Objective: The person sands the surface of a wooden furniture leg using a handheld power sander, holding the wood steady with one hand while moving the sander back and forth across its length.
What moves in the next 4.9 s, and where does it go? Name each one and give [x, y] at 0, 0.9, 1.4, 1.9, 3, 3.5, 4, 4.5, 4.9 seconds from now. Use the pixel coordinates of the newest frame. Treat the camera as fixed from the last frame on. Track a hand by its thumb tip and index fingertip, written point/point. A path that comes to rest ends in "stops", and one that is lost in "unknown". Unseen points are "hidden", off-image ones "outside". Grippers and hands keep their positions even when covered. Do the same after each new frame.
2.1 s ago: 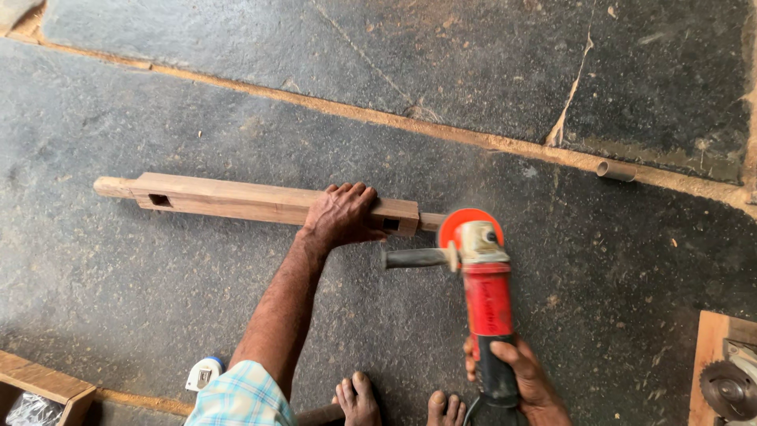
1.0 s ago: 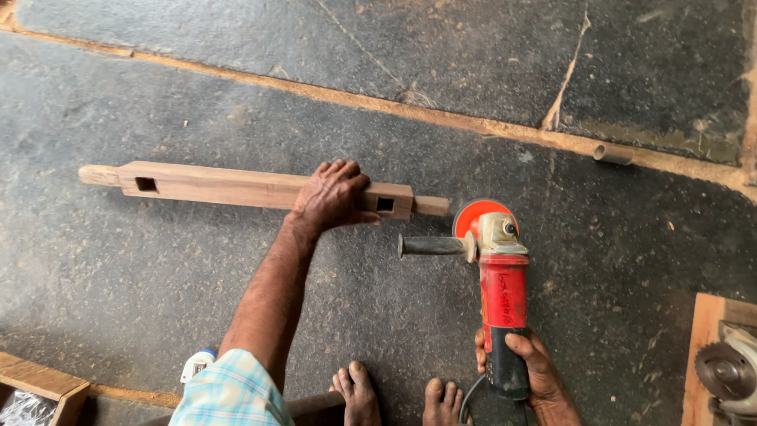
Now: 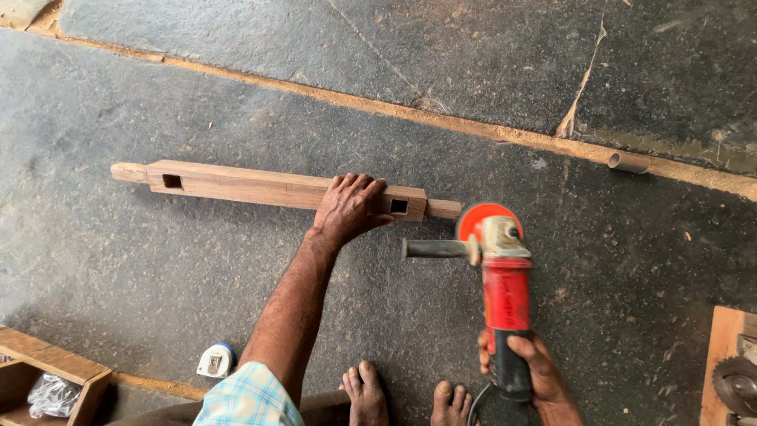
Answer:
wooden furniture leg: [284, 191] [283, 187] [284, 190] [284, 189] [286, 194] [283, 193] [286, 197] [285, 213] [285, 212]
red angle grinder with sanding disc: [505, 291] [496, 279] [470, 268] [511, 288] [479, 288] [484, 285] [511, 304] [485, 302] [509, 314]
left hand: [390, 227]/[383, 184] [391, 223]/[380, 186] [389, 224]/[380, 186] [391, 222]/[380, 186] [389, 233]/[377, 198] [393, 228]/[376, 195] [394, 227]/[382, 200] [398, 236]/[387, 196] [397, 235]/[387, 196]
right hand: [510, 337]/[486, 326] [500, 325]/[478, 317] [480, 314]/[461, 306] [514, 335]/[491, 321] [493, 338]/[469, 333] [494, 335]/[472, 330] [521, 356]/[495, 344] [497, 353]/[473, 343] [515, 364]/[491, 343]

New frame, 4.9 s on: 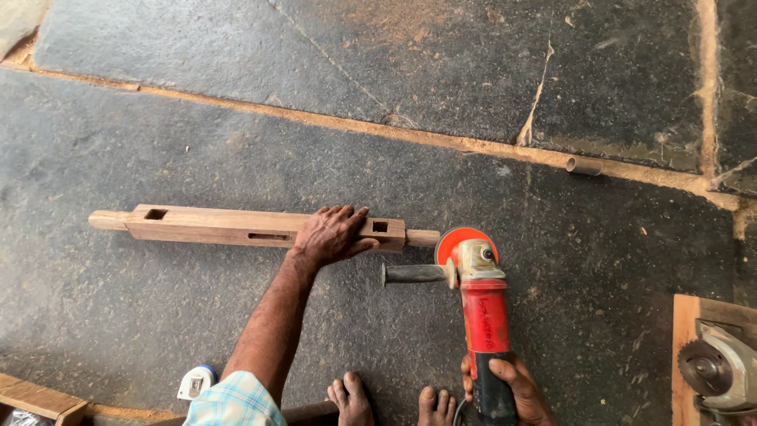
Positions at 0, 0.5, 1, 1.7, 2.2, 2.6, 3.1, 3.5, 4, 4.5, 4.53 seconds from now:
red angle grinder with sanding disc: [484, 314] [471, 308] [466, 300] [468, 300] [465, 301] [486, 314] [482, 314] [466, 294] [488, 321] [482, 336] [483, 338]
left hand: [375, 245]/[364, 208] [375, 250]/[363, 210] [372, 252]/[364, 210] [378, 246]/[364, 207] [377, 246]/[364, 207] [376, 240]/[361, 211] [378, 244]/[359, 215] [372, 247]/[360, 212] [369, 257]/[357, 219] [371, 268]/[359, 230] [372, 268]/[359, 230]
right hand: [491, 360]/[469, 344] [482, 356]/[460, 341] [479, 344]/[456, 342] [480, 346]/[456, 338] [475, 345]/[452, 343] [492, 360]/[472, 346] [487, 356]/[467, 340] [476, 340]/[452, 340] [498, 369]/[473, 348] [494, 383]/[465, 365] [496, 385]/[467, 366]

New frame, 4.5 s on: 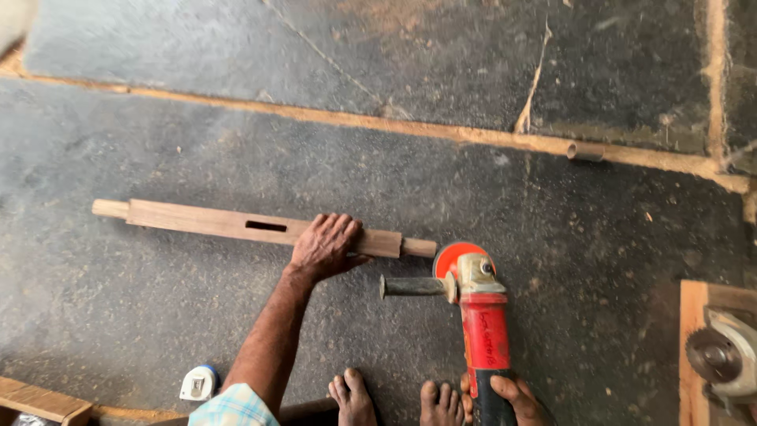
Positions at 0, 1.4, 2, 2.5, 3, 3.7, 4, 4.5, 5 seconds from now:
wooden furniture leg: [264, 228] [267, 211] [272, 219] [271, 215] [268, 209] [270, 204] [271, 213] [268, 219] [262, 216]
red angle grinder with sanding disc: [485, 329] [494, 322] [480, 315] [468, 303] [466, 290] [468, 290] [486, 305] [478, 309] [491, 306]
left hand: [370, 261]/[357, 222] [374, 244]/[359, 210] [378, 243]/[361, 213] [378, 233]/[362, 208] [374, 245]/[366, 200] [378, 228]/[365, 189] [375, 241]/[361, 204] [377, 236]/[359, 208] [374, 231]/[356, 204]
right hand: [498, 376]/[469, 357] [506, 368]/[480, 347] [493, 361]/[467, 351] [483, 352]/[457, 343] [479, 338]/[456, 328] [479, 334]/[459, 325] [498, 350]/[474, 343] [489, 355]/[459, 343] [499, 352]/[476, 332]

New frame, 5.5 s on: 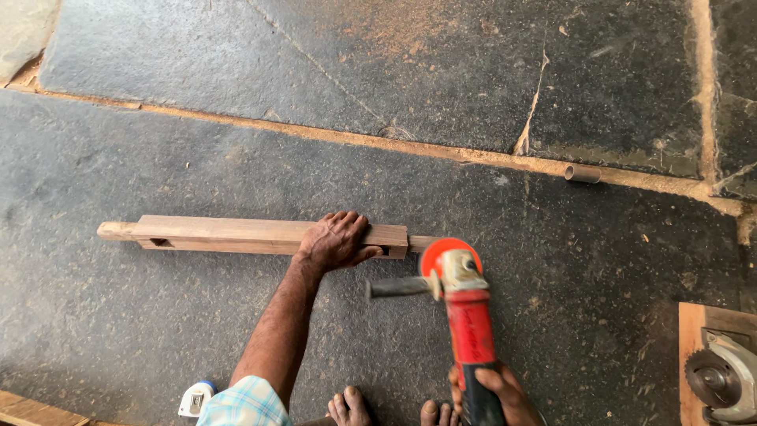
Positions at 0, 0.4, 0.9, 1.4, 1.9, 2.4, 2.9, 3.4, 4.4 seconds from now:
wooden furniture leg: [271, 235] [278, 231] [294, 211] [296, 213] [304, 221] [305, 210] [312, 197] [310, 194] [322, 183]
red angle grinder with sanding disc: [470, 324] [470, 314] [488, 328] [490, 327] [466, 317] [471, 314] [486, 322] [500, 332] [474, 296]
left hand: [380, 251]/[361, 227] [381, 247]/[361, 225] [377, 246]/[365, 213] [376, 253]/[362, 218] [376, 256]/[362, 224] [378, 246]/[366, 219] [377, 239]/[365, 214] [373, 246]/[361, 215] [380, 225]/[373, 205]
right hand: [483, 372]/[461, 359] [483, 363]/[461, 354] [498, 373]/[474, 363] [499, 374]/[475, 354] [480, 367]/[455, 369] [483, 365]/[459, 365] [496, 371]/[468, 367] [509, 382]/[482, 367] [487, 344]/[460, 338]

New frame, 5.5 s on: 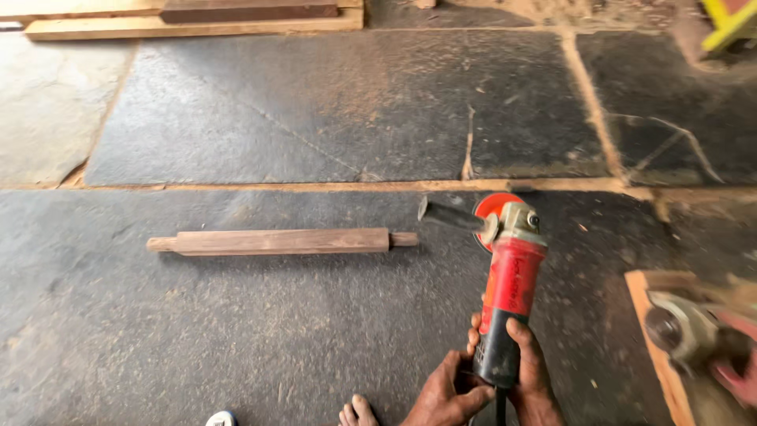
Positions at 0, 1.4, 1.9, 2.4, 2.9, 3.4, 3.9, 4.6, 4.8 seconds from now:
wooden furniture leg: [284, 241] [284, 241] [284, 241] [234, 246] [244, 236] [217, 271] [232, 271] stops
red angle grinder with sanding disc: [512, 276] [578, 265] [585, 269] stops
short metal pipe piece: [520, 185] [520, 185] [520, 185] [520, 185] [463, 227] [409, 266] [410, 261] [401, 258] [402, 257]
left hand: [488, 387]/[477, 362] [480, 370]/[486, 341] [453, 342]/[457, 307] [377, 261]/[361, 221] [362, 251]/[355, 216] [342, 287]/[330, 247] [387, 271]/[387, 254] stops
right hand: [512, 322]/[484, 299] [575, 309]/[606, 267] [558, 310]/[600, 285] [504, 253]/[511, 230] [525, 168]/[530, 160] [401, 274]/[406, 258] [407, 273]/[407, 253] [406, 271]/[401, 249] [407, 271]/[401, 249]

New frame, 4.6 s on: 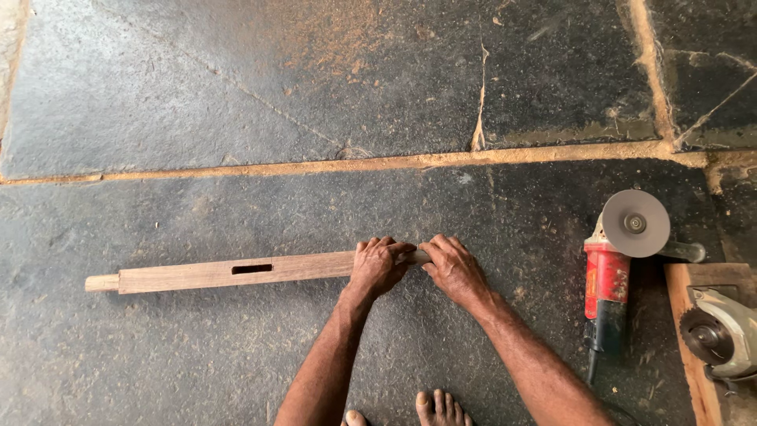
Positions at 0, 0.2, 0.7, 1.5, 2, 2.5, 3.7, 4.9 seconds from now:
wooden furniture leg: [251, 271] [249, 270] [248, 274] [241, 297] [246, 300] [234, 288] [234, 292] [237, 281]
red angle grinder with sanding disc: [608, 273] [608, 273] [608, 273] [608, 273] [608, 273] [609, 271] [613, 268] [428, 308]
short metal pipe piece: [422, 256] [421, 255] [417, 258] [419, 286] [434, 281] [467, 160] stops
left hand: [410, 265]/[412, 248] [410, 264]/[412, 247] [411, 264]/[406, 251] [404, 296]/[404, 274] [401, 311]/[396, 274] [342, 277]/[333, 248] [525, 329]/[529, 330] [326, 278]/[297, 249]
right hand: [426, 268]/[421, 246] [428, 268]/[422, 246] [427, 272]/[422, 249] [427, 294]/[423, 276] [432, 291]/[429, 270] [581, 303]/[638, 292] [591, 305]/[578, 279] [437, 339]/[421, 337]

